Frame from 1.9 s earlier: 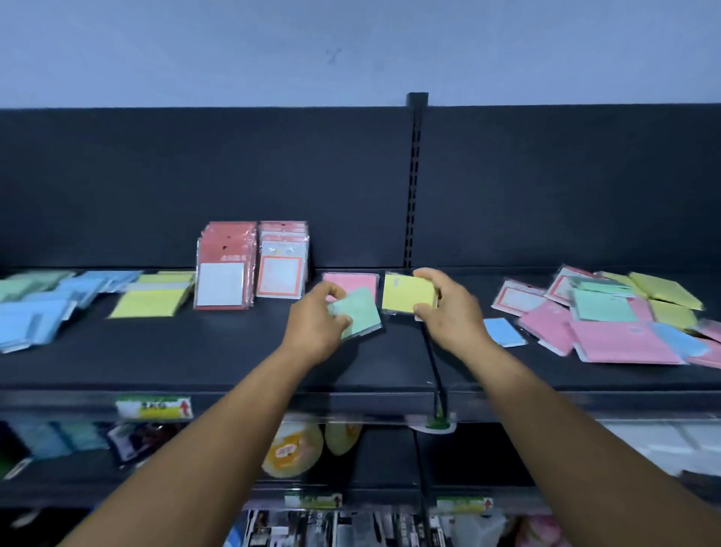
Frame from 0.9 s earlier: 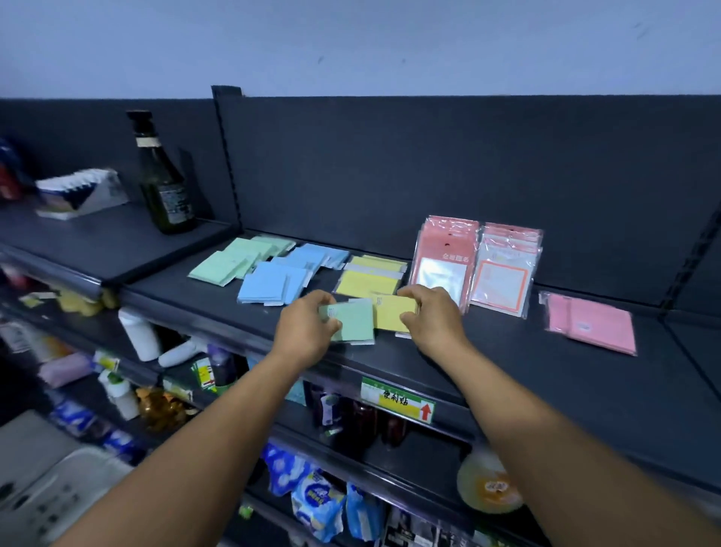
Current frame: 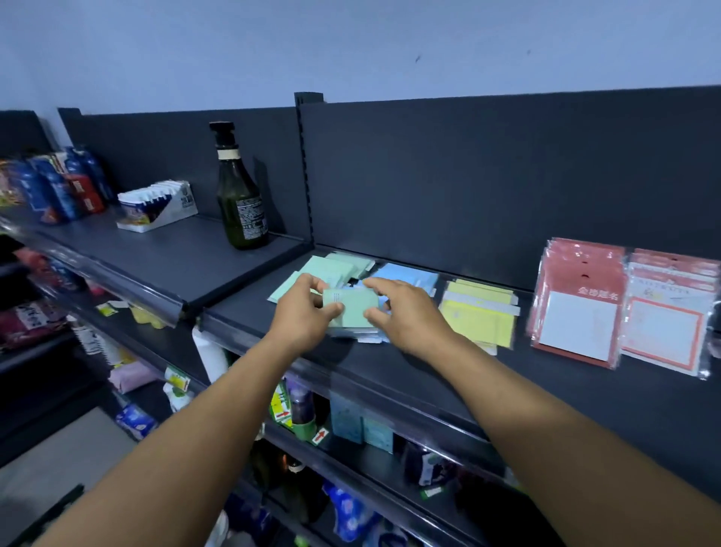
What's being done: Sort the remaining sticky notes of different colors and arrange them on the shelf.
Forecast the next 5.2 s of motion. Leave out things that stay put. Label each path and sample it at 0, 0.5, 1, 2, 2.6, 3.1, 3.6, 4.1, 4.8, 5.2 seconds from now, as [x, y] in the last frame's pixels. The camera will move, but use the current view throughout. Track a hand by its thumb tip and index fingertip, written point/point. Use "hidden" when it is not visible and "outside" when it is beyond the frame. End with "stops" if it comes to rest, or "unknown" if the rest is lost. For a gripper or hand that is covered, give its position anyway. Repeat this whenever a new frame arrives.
green sticky note pack: [351, 306] [286, 296] [305, 293] [305, 293] hidden hidden hidden hidden hidden hidden
left hand: [341, 302]/[325, 295] [278, 295]/[271, 284] [302, 290]/[299, 254] outside/[701, 372] outside outside outside outside outside outside
right hand: [365, 308]/[362, 279] [304, 306]/[310, 278] [310, 301]/[329, 261] outside outside outside unknown

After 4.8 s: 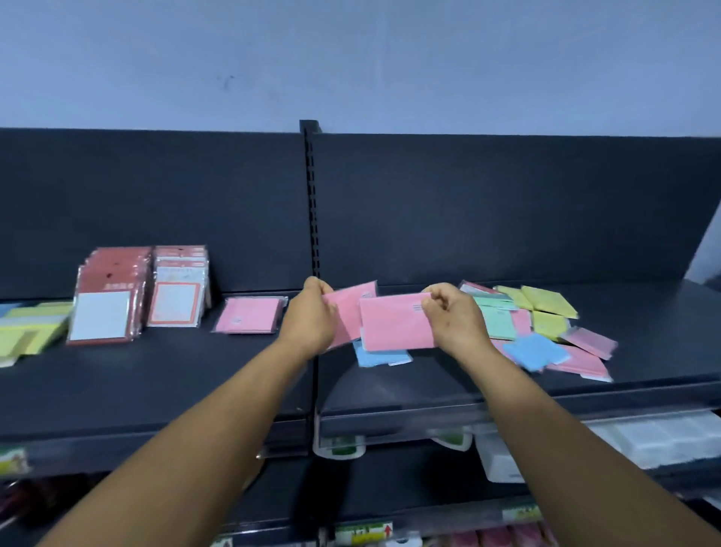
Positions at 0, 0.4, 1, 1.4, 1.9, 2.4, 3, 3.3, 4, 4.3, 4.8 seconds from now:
pink sticky note pack: [347, 312] [252, 330] [226, 329] hidden hidden hidden hidden hidden hidden hidden hidden
large pink sticky note pack: [397, 321] [294, 332] [246, 326] [238, 335] stops
square green sticky note pack: [498, 323] [498, 323] [498, 323] [498, 323] [498, 323] [498, 323] [495, 322] [490, 322] [398, 310] [291, 328] [43, 376]
small green sticky note pack: [493, 301] [493, 301] [493, 301] [493, 301] [493, 301] [493, 301] [483, 297] [487, 291] [426, 271] [339, 286] [156, 328]
left hand: [325, 299]/[330, 296] [238, 314]/[240, 310] [211, 303]/[225, 300] [242, 301]/[246, 276] [330, 307]/[331, 277] [447, 325]/[442, 302] [494, 317]/[463, 307] [484, 320]/[458, 312] [383, 303]/[382, 306] [278, 321]/[273, 321] [26, 367]/[27, 366]
right hand: [426, 299]/[419, 301] [325, 312]/[320, 308] [275, 311]/[281, 302] [265, 307]/[286, 279] [346, 313]/[368, 287] [465, 321]/[480, 300] [502, 288]/[513, 290] [491, 290]/[501, 298] [445, 273]/[443, 269] [358, 293]/[359, 285] [180, 335]/[184, 294]

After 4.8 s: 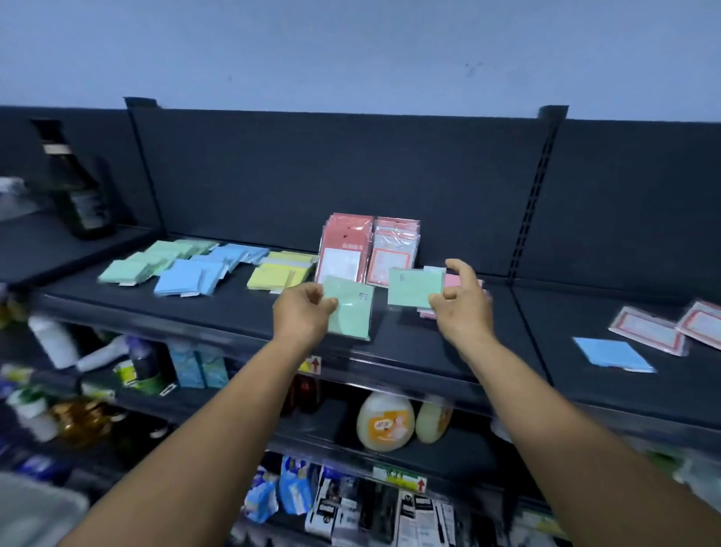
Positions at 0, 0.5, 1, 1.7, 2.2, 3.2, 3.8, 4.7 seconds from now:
square green sticky note pack: [347, 307] [230, 288] [141, 267] [99, 262] [128, 260] [136, 259] stops
small green sticky note pack: [415, 286] [288, 272] [188, 249] [113, 279] [136, 269] stops
left hand: [335, 297]/[331, 296] [217, 278]/[208, 281] [127, 259]/[121, 262] [82, 258]/[85, 264] [129, 270]/[120, 265] [168, 263]/[171, 235] [308, 303]/[312, 264] [608, 360]/[598, 310]
right hand: [439, 296]/[442, 262] [306, 276]/[306, 250] [208, 247]/[204, 229] [118, 275]/[130, 262] [136, 265]/[152, 253] [176, 266]/[204, 239] [324, 310]/[360, 277] [616, 372]/[668, 343]

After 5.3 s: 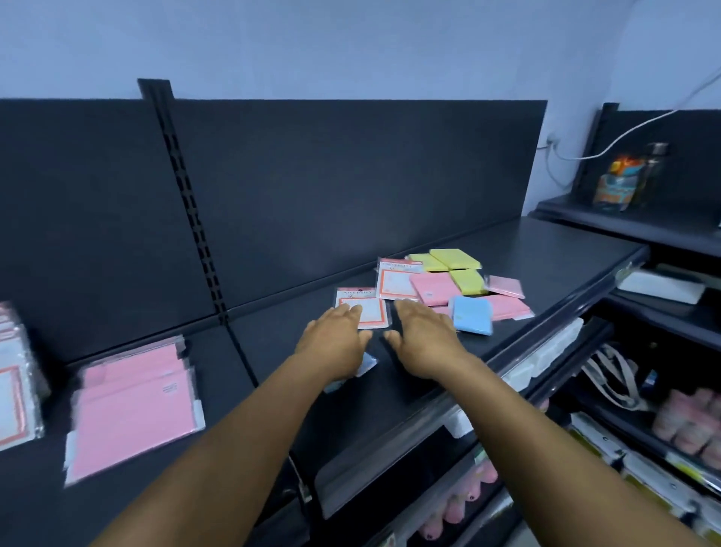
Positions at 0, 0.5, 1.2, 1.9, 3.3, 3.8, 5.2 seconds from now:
white orange-bordered note pack: [363, 309] [363, 309] [312, 318] [304, 314] hidden hidden hidden
white orange-bordered note pack: [397, 282] [397, 282] [344, 304] [339, 301] outside outside outside
left hand: [367, 327]/[358, 301] [347, 322]/[330, 321] [320, 326]/[277, 323] [289, 323]/[263, 307] outside outside [293, 365]/[260, 310]
right hand: [384, 329]/[396, 298] [366, 313]/[361, 290] [336, 320]/[364, 289] [340, 310]/[350, 304] [25, 399]/[27, 415] [31, 410]/[33, 375] [295, 365]/[304, 306]

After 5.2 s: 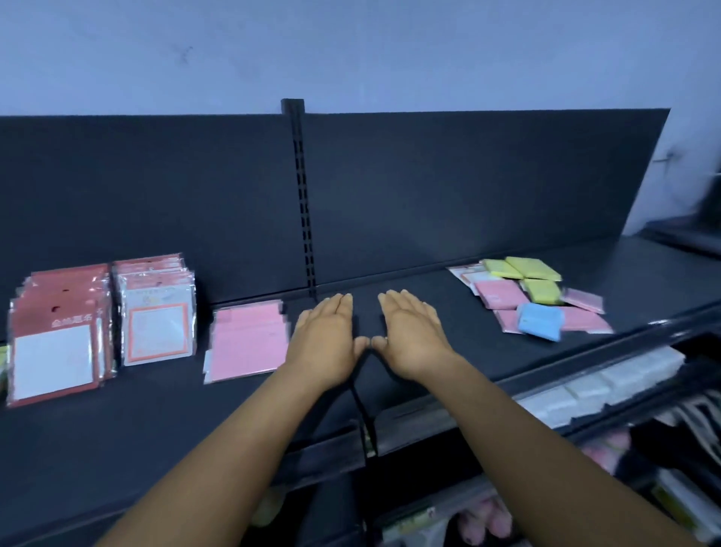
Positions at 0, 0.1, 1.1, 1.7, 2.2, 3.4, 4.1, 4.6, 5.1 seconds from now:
blue sticky note pack: [406, 344] [406, 344] [457, 333] [362, 337] [97, 429] outside hidden hidden hidden
blue sticky note pack: [540, 320] [540, 320] [507, 328] [427, 320] [186, 393] outside outside stops
left hand: [369, 331]/[348, 283] [400, 337]/[376, 294] [467, 337]/[434, 321] [351, 345]/[342, 333] [52, 450]/[42, 429] outside outside outside [89, 509]/[105, 413]
right hand: [370, 331]/[383, 285] [402, 332]/[412, 287] [519, 328]/[517, 298] [443, 307]/[439, 304] [216, 372]/[210, 369] outside outside outside [127, 500]/[197, 413]

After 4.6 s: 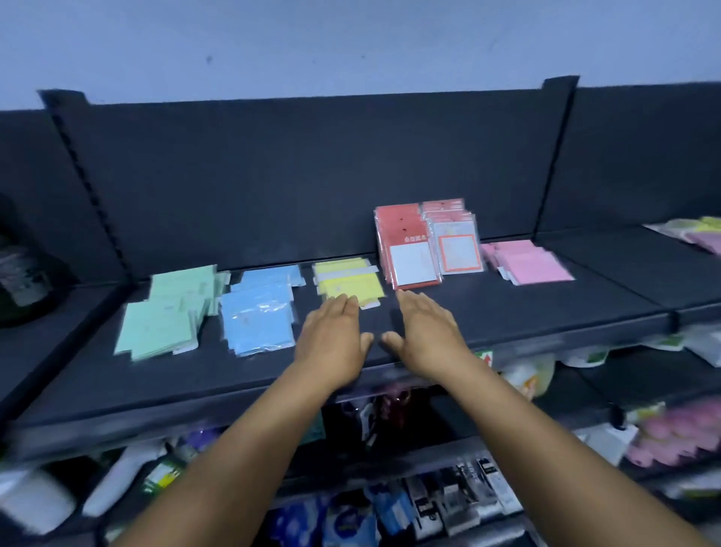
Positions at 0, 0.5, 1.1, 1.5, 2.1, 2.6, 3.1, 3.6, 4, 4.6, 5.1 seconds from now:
square pink sticky note pack: [716, 242] [716, 242] [716, 242] [716, 242] [716, 242] [716, 242] outside outside [683, 224] [558, 263] [540, 275]
small pink sticky note pack: outside outside outside outside outside outside outside outside [719, 220] [583, 257] [547, 278]
left hand: [372, 324]/[353, 284] [573, 316]/[547, 272] outside outside outside outside/[712, 242] outside/[703, 248] outside/[717, 242] [675, 229]/[683, 228] [558, 264]/[549, 268] [538, 270]/[527, 278]
right hand: [379, 327]/[400, 281] [581, 319]/[599, 279] outside outside outside outside outside outside outside [607, 247]/[589, 245] [563, 270]/[544, 260]

